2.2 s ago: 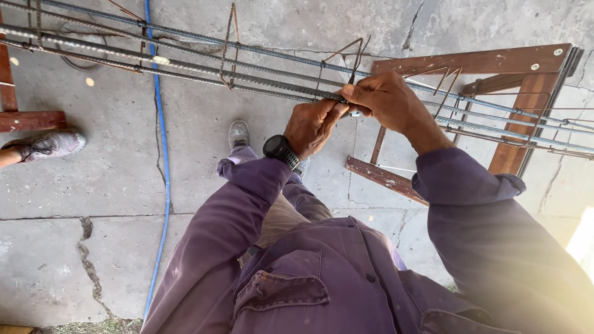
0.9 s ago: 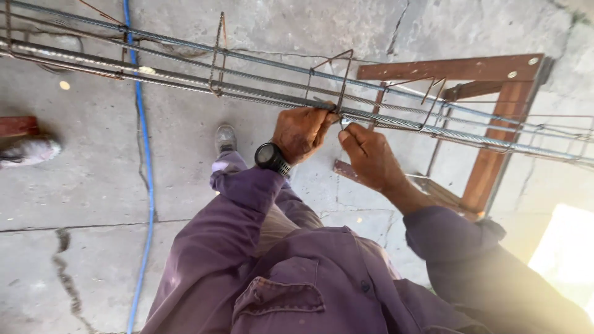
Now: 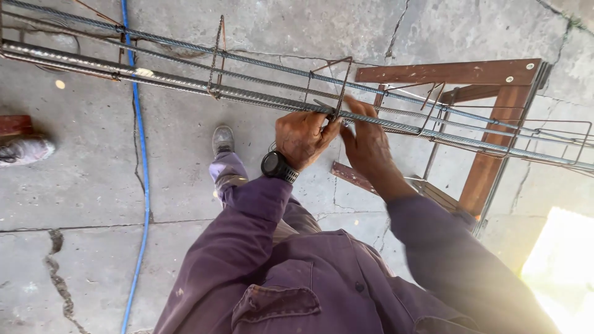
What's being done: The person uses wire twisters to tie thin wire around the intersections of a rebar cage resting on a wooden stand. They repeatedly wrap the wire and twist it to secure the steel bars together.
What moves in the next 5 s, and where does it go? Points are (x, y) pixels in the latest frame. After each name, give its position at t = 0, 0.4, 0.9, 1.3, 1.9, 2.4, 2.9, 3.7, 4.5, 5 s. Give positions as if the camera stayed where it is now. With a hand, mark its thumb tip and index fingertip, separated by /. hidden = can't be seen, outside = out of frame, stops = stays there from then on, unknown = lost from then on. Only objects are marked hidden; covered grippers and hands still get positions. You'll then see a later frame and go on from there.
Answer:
thin tie wire: (336, 117) (336, 114) (336, 119) (339, 116) (339, 121) (338, 129) (326, 122) hidden (304, 192) (303, 186)
long steel rebar cage: (297, 91) (297, 92) (296, 93) (303, 91) (300, 91) (299, 93) (303, 91) (309, 92) (334, 93) (322, 82)
left hand: (340, 117)/(328, 119) (340, 118)/(325, 121) (337, 124)/(329, 123) (329, 122)/(325, 124) (330, 121)/(330, 124) (330, 119)/(331, 122) (329, 128)/(332, 114) (321, 135)/(312, 120) (330, 132)/(339, 125) (321, 129)/(339, 120)
right hand: (343, 124)/(343, 102) (339, 101)/(342, 117) (364, 83)/(358, 90) (354, 90)/(348, 92) (350, 97)/(345, 110) (334, 115)/(346, 128) (334, 111)/(343, 126) (332, 113)/(329, 120) (349, 117)/(353, 128) (341, 150)/(354, 146)

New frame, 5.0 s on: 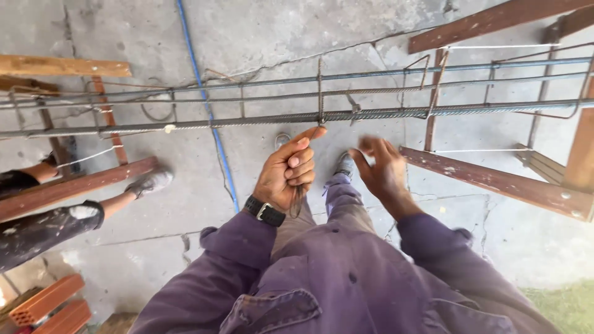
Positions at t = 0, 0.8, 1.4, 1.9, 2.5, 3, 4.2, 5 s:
long steel wire-twisting pincers: hidden (443, 212) (326, 192) (325, 190) (343, 181) (331, 166) (321, 178) (306, 191)
thin tie wire: (297, 197) (290, 183) (294, 184) (295, 184) (292, 164) (298, 153) (331, 159) hidden
left hand: (305, 143)/(324, 129) (305, 138)/(321, 132) (309, 140)/(320, 129) (310, 142)/(323, 129) (302, 105)/(304, 119) (313, 99)/(316, 119) (347, 174)/(332, 172) (312, 197)/(298, 186)
right hand: (349, 151)/(362, 145) (422, 198)/(515, 168) (315, 202)/(321, 191) (316, 195)/(308, 200) (327, 233)/(333, 233) (326, 199)/(328, 199) (310, 234)/(313, 234) (288, 232)/(299, 241)

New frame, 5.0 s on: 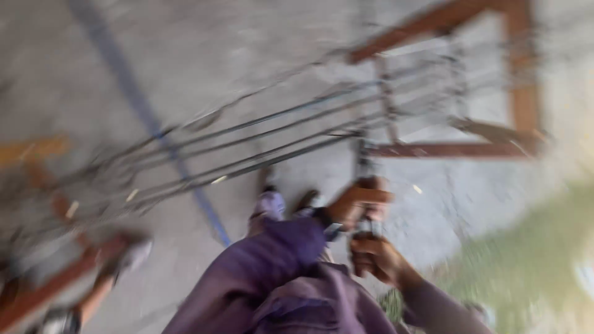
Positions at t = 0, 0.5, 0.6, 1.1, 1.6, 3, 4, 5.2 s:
long steel wire-twisting pincers: (366, 199) (376, 172) (377, 172) (379, 197) (393, 201) (520, 260) (525, 241) (450, 169)
thin tie wire: hidden hidden hidden hidden hidden (457, 232) (462, 252) hidden
left hand: (392, 200)/(369, 195) (407, 198)/(383, 196) (399, 194)/(387, 193) (401, 204)/(390, 204) (414, 207)/(394, 207) (451, 241)/(429, 239) (454, 265)/(437, 276) (378, 231)/(383, 220)
right hand: (351, 246)/(366, 251) (382, 245)/(386, 246) (385, 241)/(384, 244) (379, 241)/(389, 250) (393, 241)/(392, 232) (499, 252)/(482, 246) (509, 230)/(503, 232) (419, 178)/(416, 191)

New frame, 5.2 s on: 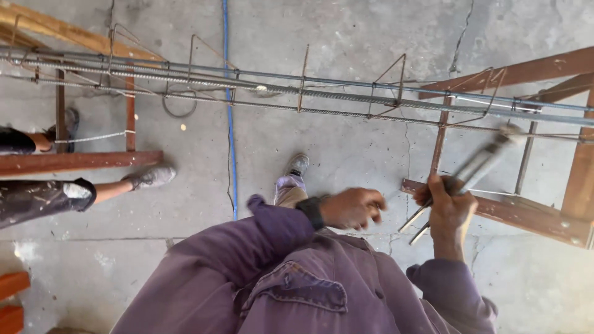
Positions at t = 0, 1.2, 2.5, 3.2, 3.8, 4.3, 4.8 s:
long steel wire-twisting pincers: (467, 174) (318, 93) (314, 80) (303, 103) (324, 76) (327, 78) (315, 81)
thin tie wire: hidden (307, 89) (297, 120) hidden hidden hidden (298, 94)
long steel rebar cage: (334, 98) (288, 88) (287, 89) (284, 86) (287, 90) (288, 91) (293, 94)
left hand: (375, 212)/(384, 208) (293, 111)/(303, 105) (297, 100)/(298, 98) (295, 93)/(286, 101) (293, 88)/(288, 91) (293, 84)/(285, 95) (297, 98)/(286, 110)
right hand: (433, 173)/(426, 187) (296, 102)/(298, 82) (286, 93)/(292, 91) (307, 112)/(309, 98) (307, 88)/(310, 90) (308, 88)/(304, 78) (292, 96)/(295, 81)

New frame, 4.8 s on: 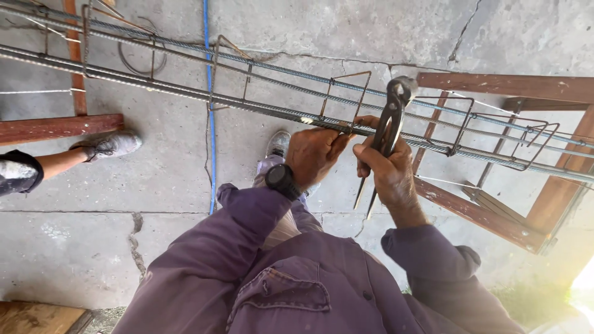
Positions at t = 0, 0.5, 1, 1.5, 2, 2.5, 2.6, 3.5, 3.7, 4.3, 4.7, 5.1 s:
long steel wire-twisting pincers: (386, 135) (391, 139) (340, 161) (434, 171) (371, 124) (358, 106) (361, 97) (444, 128) (440, 159) (432, 107) (424, 104) (418, 111)
thin tie wire: (351, 133) (335, 196) (365, 190) (393, 183) (420, 177) (362, 145) (354, 143) (335, 83) (329, 82) (329, 84) (328, 93) (330, 96)
long steel rebar cage: (320, 102) (318, 100) (312, 96) (312, 96) (312, 96) (314, 97) (319, 100) (285, 110) stops
left hand: (349, 138)/(332, 147) (339, 164)/(340, 174) (440, 120)/(401, 136) (412, 152)/(421, 131) (388, 148)/(391, 147) (379, 200)/(360, 198) (367, 200)/(344, 199) (363, 89)/(348, 112) (360, 86)/(347, 105) (352, 91)/(384, 102) (358, 97)/(350, 122) (352, 106)/(376, 116)
right hand: (355, 148)/(356, 124) (362, 152)/(355, 147) (338, 168)/(354, 129) (410, 189)/(418, 175) (354, 140)/(354, 132) (353, 122)/(368, 117) (357, 121)/(364, 119) (420, 149)/(413, 151) (444, 188)/(434, 196) (490, 116)/(421, 82) (480, 97)/(407, 84) (465, 70)/(469, 79)

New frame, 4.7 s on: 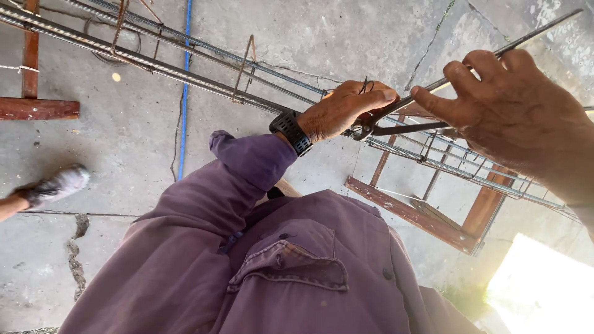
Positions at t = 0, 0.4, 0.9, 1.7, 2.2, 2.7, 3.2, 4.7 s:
long steel wire-twisting pincers: (432, 107) (428, 111) (435, 110) (453, 159) (465, 147) (463, 144) (470, 161) (466, 266)
thin tie wire: (366, 87) (363, 91) (368, 104) hidden hidden hidden hidden hidden
left hand: (393, 92)/(379, 114) (388, 99)/(396, 112) (395, 112)/(395, 123) (436, 154)/(440, 148) (446, 165)/(452, 138) (457, 187)/(445, 159) (454, 184)/(451, 148) (516, 192)/(501, 201)
right hand: (474, 104)/(420, 90) (468, 82)/(471, 89) (514, 56)/(483, 67) (482, 187)/(511, 175) (525, 163)/(521, 170) (522, 158)/(520, 143) (511, 184)/(497, 170) (484, 314)/(455, 287)

